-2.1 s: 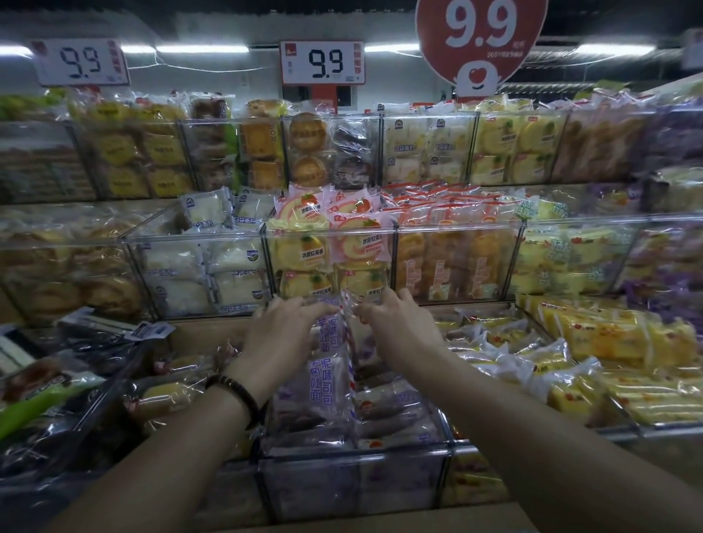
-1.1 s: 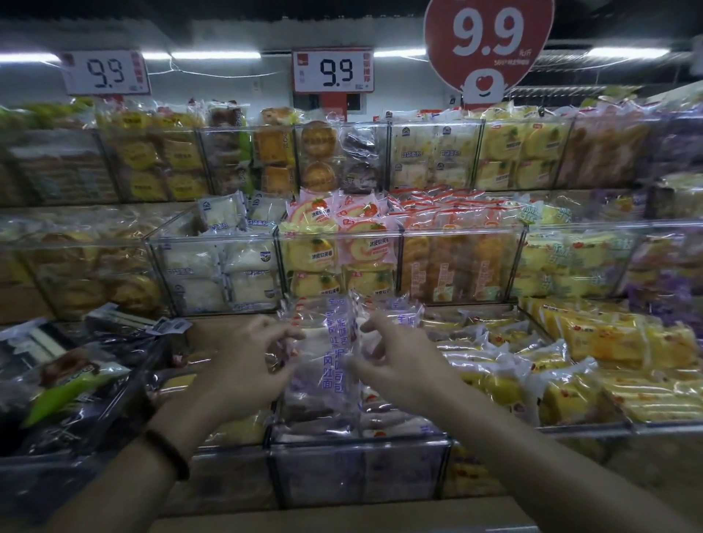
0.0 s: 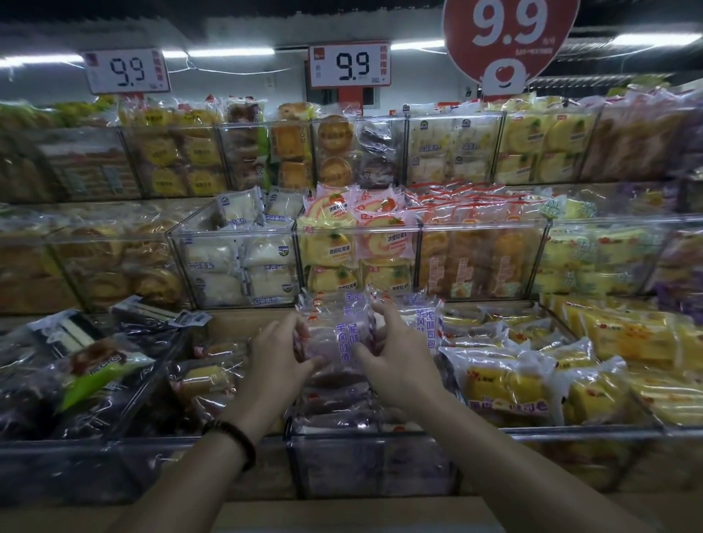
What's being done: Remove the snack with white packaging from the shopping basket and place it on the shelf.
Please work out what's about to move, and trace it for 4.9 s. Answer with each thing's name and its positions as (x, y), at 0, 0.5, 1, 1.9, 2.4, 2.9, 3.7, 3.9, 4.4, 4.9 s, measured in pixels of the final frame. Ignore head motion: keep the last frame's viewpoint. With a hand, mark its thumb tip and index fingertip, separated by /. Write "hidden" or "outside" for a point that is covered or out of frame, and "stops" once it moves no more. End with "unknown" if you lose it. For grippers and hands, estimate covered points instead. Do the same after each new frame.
white and purple toast packet: (333, 346) (333, 355) (327, 360) stops
left hand: (326, 362)/(308, 341) (316, 378)/(314, 343) (395, 304)/(389, 287) (487, 325)/(491, 329) (479, 326)/(487, 319) (472, 326)/(469, 316) (482, 328)/(487, 320) (489, 326)/(489, 319) (509, 338)/(512, 330) (494, 344)/(493, 342)
right hand: (357, 341)/(369, 304) (358, 352)/(370, 322) (489, 274)/(489, 277) (528, 335)/(521, 329) (515, 318)/(508, 313) (517, 300)/(503, 295) (521, 329)/(495, 320) (521, 334)/(496, 322) (548, 346)/(522, 337) (535, 346)/(513, 342)

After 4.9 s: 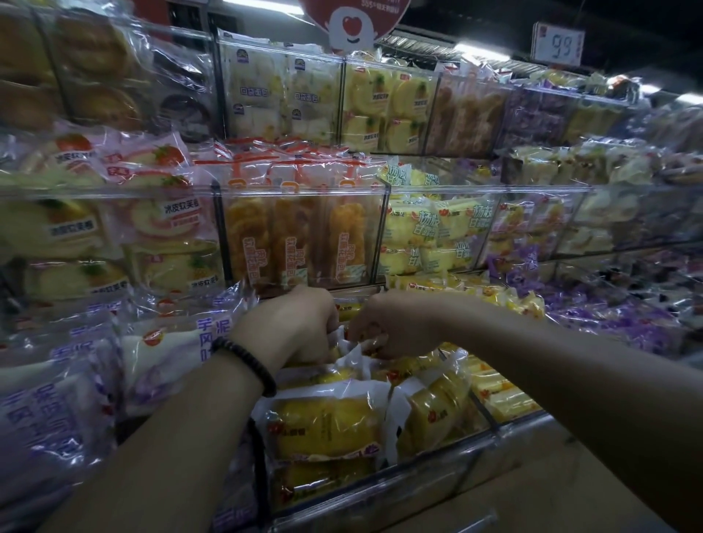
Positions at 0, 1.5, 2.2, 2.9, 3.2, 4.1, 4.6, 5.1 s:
yellow cake in white-edged wrapper: (323, 423) (323, 423) (323, 423) (323, 423) (323, 423) (323, 423) (347, 445) (341, 425)
yellow cake in white-edged wrapper: (428, 409) (428, 409) (428, 409) (428, 409) (428, 409) (428, 409) (424, 405) (408, 370)
left hand: (327, 349)/(325, 348) (327, 359)/(333, 330) (327, 378)/(329, 357) (325, 369)/(325, 357) (300, 361)/(317, 339) (313, 359)/(322, 353) (386, 413)/(379, 375) (348, 416)/(366, 383)
right hand: (375, 345)/(352, 342) (364, 344)/(344, 333) (403, 372)/(372, 354) (385, 374)/(372, 357) (397, 329)/(387, 320) (378, 366)/(375, 340) (454, 412)/(407, 373) (413, 354)/(395, 324)

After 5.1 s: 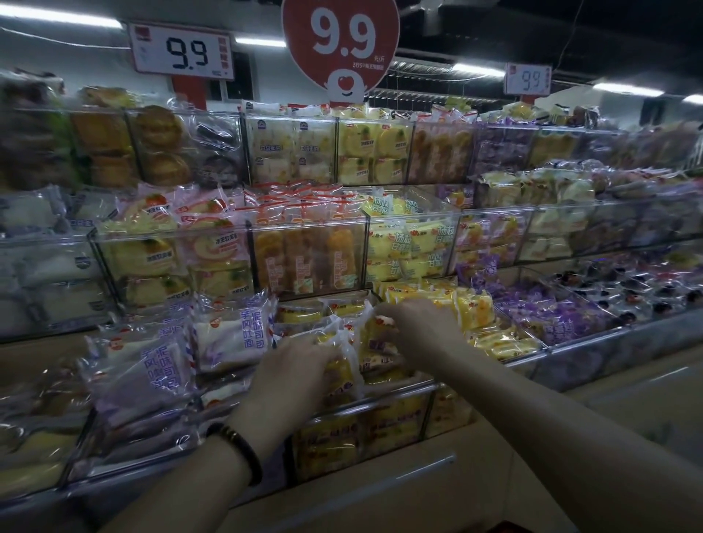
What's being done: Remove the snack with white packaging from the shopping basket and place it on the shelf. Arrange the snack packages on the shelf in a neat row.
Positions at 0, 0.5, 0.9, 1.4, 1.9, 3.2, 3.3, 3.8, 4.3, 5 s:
yellow cake in white-edged wrapper: (330, 368) (328, 370) (329, 368) (327, 364) (327, 361) (310, 366) stops
left hand: (334, 365)/(347, 348) (341, 352)/(353, 336) (340, 340)/(342, 341) (350, 350)/(339, 351) (351, 351)/(340, 335) (379, 433)/(375, 393) (390, 445)/(386, 402) (432, 343)/(426, 321) (464, 234)/(454, 233) (448, 219)/(440, 225)
right hand: (377, 330)/(367, 311) (371, 359)/(353, 339) (373, 364)/(358, 327) (374, 353)/(359, 325) (381, 366)/(359, 330) (400, 415)/(401, 371) (403, 428)/(404, 385) (431, 342)/(431, 316) (484, 225)/(476, 217) (473, 197)/(469, 201)

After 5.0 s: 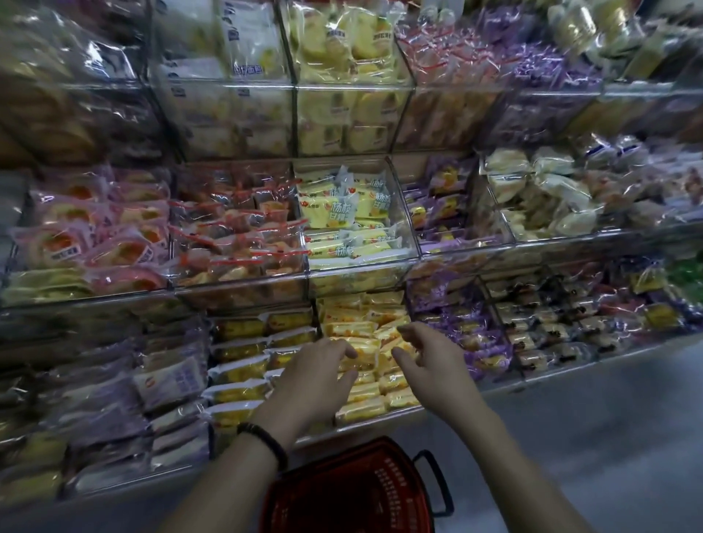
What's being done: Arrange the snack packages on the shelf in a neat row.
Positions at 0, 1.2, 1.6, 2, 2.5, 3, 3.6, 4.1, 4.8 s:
left hand: (358, 364)/(356, 351) (351, 314)/(349, 308) (343, 315)/(341, 303) (343, 314)/(343, 304) (347, 316)/(349, 302) (361, 325)/(353, 318) (335, 329)/(346, 321) (359, 332)/(353, 321) (355, 325)/(351, 323)
right hand: (392, 346)/(396, 327) (400, 314)/(385, 300) (403, 312)/(387, 296) (398, 310)/(381, 303) (395, 316)/(381, 302) (396, 337)/(385, 326) (402, 320)/(390, 311) (398, 325)/(387, 312) (394, 329)/(381, 316)

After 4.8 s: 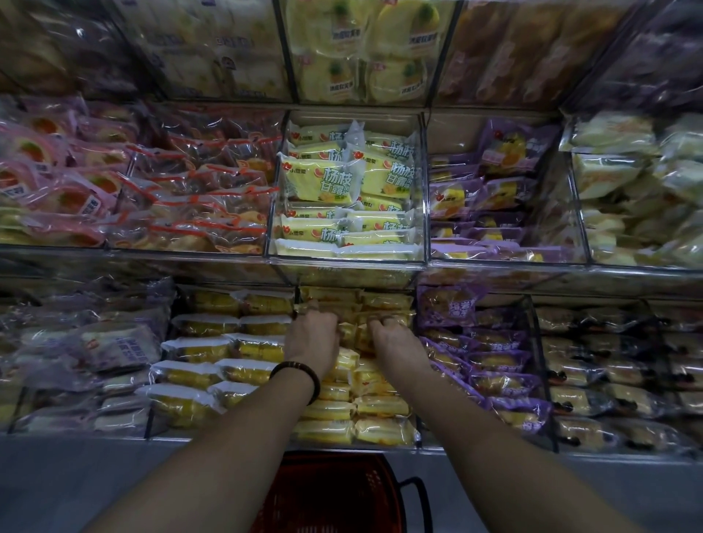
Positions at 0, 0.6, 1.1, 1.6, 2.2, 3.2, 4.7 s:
yellow-orange snack packet: (342, 362) (334, 364) (328, 351) (329, 350) (332, 350) (322, 357) (322, 357)
yellow-orange snack packet: (372, 378) (375, 371) (376, 355) (374, 352) (376, 354) (382, 359) (382, 359)
left hand: (334, 329)/(332, 324) (336, 373)/(341, 343) (308, 352)/(335, 335) (308, 353)/(332, 335) (317, 350)/(331, 332) (392, 449)/(384, 434) (540, 393)/(521, 377)
right hand: (384, 344)/(373, 324) (380, 396)/(378, 366) (395, 375)/(385, 361) (395, 366)/(382, 348) (391, 379)/(374, 343) (436, 430)/(435, 400) (582, 394)/(572, 370)

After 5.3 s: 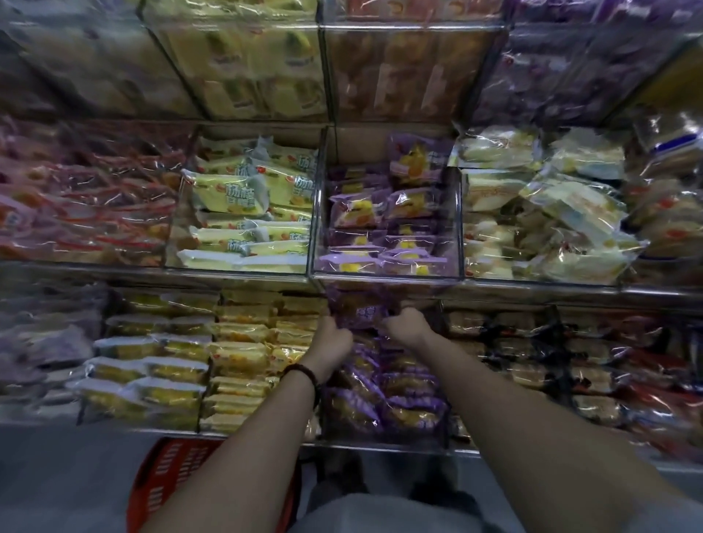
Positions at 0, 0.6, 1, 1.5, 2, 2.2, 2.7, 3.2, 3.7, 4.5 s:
purple pastry packet: (360, 309) (403, 319) (508, 335) (498, 336) (490, 327) stops
purple pastry packet: hidden hidden (411, 321) (411, 321) (399, 320) (396, 321) (395, 317) (400, 319) (396, 314) (396, 309)
left hand: (347, 339)/(358, 323) (384, 341)/(375, 310) (367, 351)/(359, 341) (368, 341)/(377, 321) (376, 344)/(375, 324) (374, 347)/(368, 336) (366, 345)/(373, 313) (363, 353)/(371, 321) (365, 350)/(364, 322) (377, 322)/(373, 304)
right hand: (377, 325)/(383, 329) (421, 323)/(424, 322) (520, 332)/(528, 346) (485, 337)/(500, 327) (397, 353)/(396, 325) (396, 354)/(396, 328) (402, 330)/(397, 307) (407, 327)/(404, 301) (417, 324)/(422, 306) (400, 331)/(402, 303)

